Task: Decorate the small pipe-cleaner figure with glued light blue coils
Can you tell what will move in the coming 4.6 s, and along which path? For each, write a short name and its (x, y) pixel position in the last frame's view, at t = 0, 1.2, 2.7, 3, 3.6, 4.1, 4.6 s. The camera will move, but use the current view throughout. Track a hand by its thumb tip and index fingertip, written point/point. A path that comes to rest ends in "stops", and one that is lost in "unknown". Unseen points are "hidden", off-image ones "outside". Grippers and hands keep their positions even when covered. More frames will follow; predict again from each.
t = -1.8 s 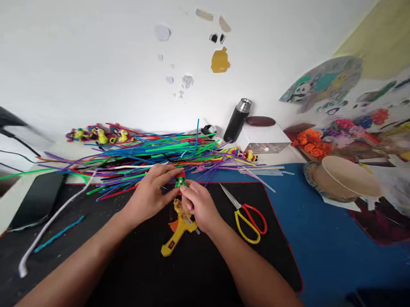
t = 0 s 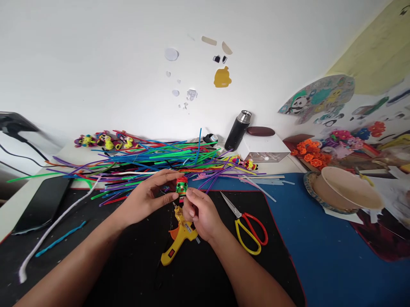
right hand: (186, 189)/(190, 202) (185, 190)/(189, 203) (185, 191)/(183, 197) (185, 190)/(182, 196) (185, 190)/(183, 198) (186, 188)/(188, 202) (190, 185)/(191, 203)

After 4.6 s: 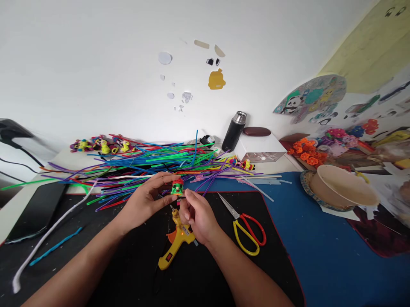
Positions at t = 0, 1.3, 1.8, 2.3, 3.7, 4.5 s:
small green and red pipe-cleaner figure: (177, 188) (136, 213) (144, 214) (137, 214) outside (150, 207)
left hand: (179, 196)/(182, 179) (139, 218)/(143, 202) (143, 219)/(148, 205) (140, 221)/(143, 205) outside (148, 213)/(154, 199)
right hand: (186, 187)/(187, 206) (202, 204)/(195, 208) (203, 218)/(198, 222) (182, 229)/(180, 226) (271, 169)/(271, 196) (201, 239)/(208, 258)

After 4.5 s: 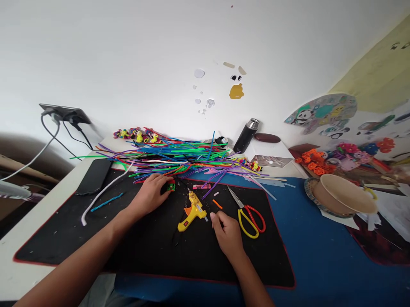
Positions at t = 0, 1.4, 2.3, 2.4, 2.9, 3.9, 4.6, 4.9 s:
small green and red pipe-cleaner figure: (172, 186) (171, 185) (173, 186) (173, 186) (173, 182) (198, 183) (173, 195) (170, 193)
left hand: (171, 189)/(175, 181) (171, 188)/(176, 177) (173, 190)/(178, 178) (173, 190)/(177, 178) (176, 186)/(178, 174) (197, 188)/(201, 176) (174, 200)/(178, 188) (170, 197)/(177, 188)

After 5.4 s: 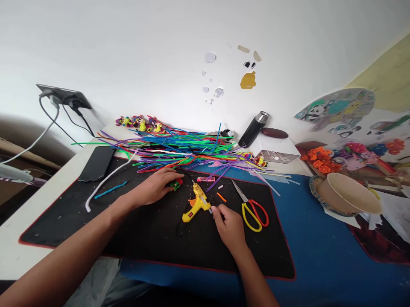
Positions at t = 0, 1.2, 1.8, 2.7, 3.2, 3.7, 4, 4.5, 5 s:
yellow pipe cleaner: hidden hidden hidden hidden (246, 159) (264, 180) (254, 187) (212, 222) (202, 222)
left hand: (173, 186)/(184, 177) (174, 185)/(181, 173) (177, 179)/(177, 164) (173, 180)/(183, 167) (173, 178)/(183, 170) (175, 176)/(178, 173) (172, 175)/(175, 173) (194, 181)/(197, 179) (164, 190)/(168, 190)
right hand: (214, 207)/(220, 222) (213, 207)/(218, 222) (219, 196)/(222, 211) (254, 163)/(254, 164) (267, 167)/(265, 168) (273, 194)/(274, 201) (264, 208)/(268, 219) (218, 243)/(227, 246) (214, 242)/(222, 246)

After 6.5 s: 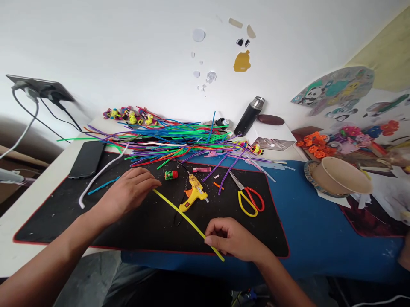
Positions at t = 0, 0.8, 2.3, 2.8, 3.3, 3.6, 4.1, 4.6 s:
small green and red pipe-cleaner figure: (171, 175) (171, 175) (171, 175) (171, 175) (172, 175) (175, 179) (178, 184) (180, 184)
yellow pipe cleaner: (189, 221) (193, 226) (196, 222) (197, 229) (194, 229) stops
left hand: (153, 186)/(162, 187) (167, 200)/(173, 201) (165, 182)/(167, 167) (171, 178)/(175, 166) (171, 179)/(175, 165) (173, 185)/(174, 165) (176, 190)/(178, 178) (177, 190)/(182, 181)
right hand: (201, 241)/(209, 244) (201, 239)/(208, 242) (187, 211)/(190, 220) (187, 208)/(190, 217) (184, 206)/(189, 218) (179, 201)/(184, 213) stops

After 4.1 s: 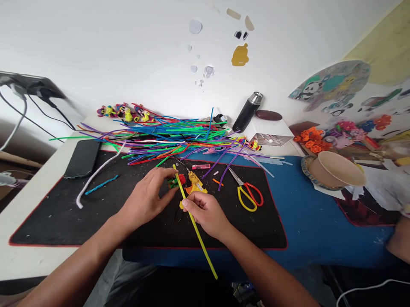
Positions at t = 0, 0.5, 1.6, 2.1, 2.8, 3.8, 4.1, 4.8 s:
small green and red pipe-cleaner figure: (177, 181) (180, 181) (182, 193) (178, 197) (182, 201) (184, 204) (187, 208) (186, 217)
yellow pipe cleaner: (194, 223) (195, 223) (196, 217) (187, 201) (188, 204) (206, 231) (206, 231) (206, 236)
left hand: (176, 187)/(178, 175) (177, 187)/(182, 178) (182, 197)/(182, 184) (173, 201)/(182, 191) (178, 204)/(186, 196) (181, 203)/(187, 196) (186, 212)/(191, 201) (185, 224)/(194, 212)
right hand: (180, 200)/(186, 211) (181, 200)/(186, 212) (182, 205)/(190, 210) (181, 205)/(190, 211) (183, 210)/(189, 218) (187, 211)/(195, 222) (188, 212)/(196, 223) (184, 222)/(195, 229)

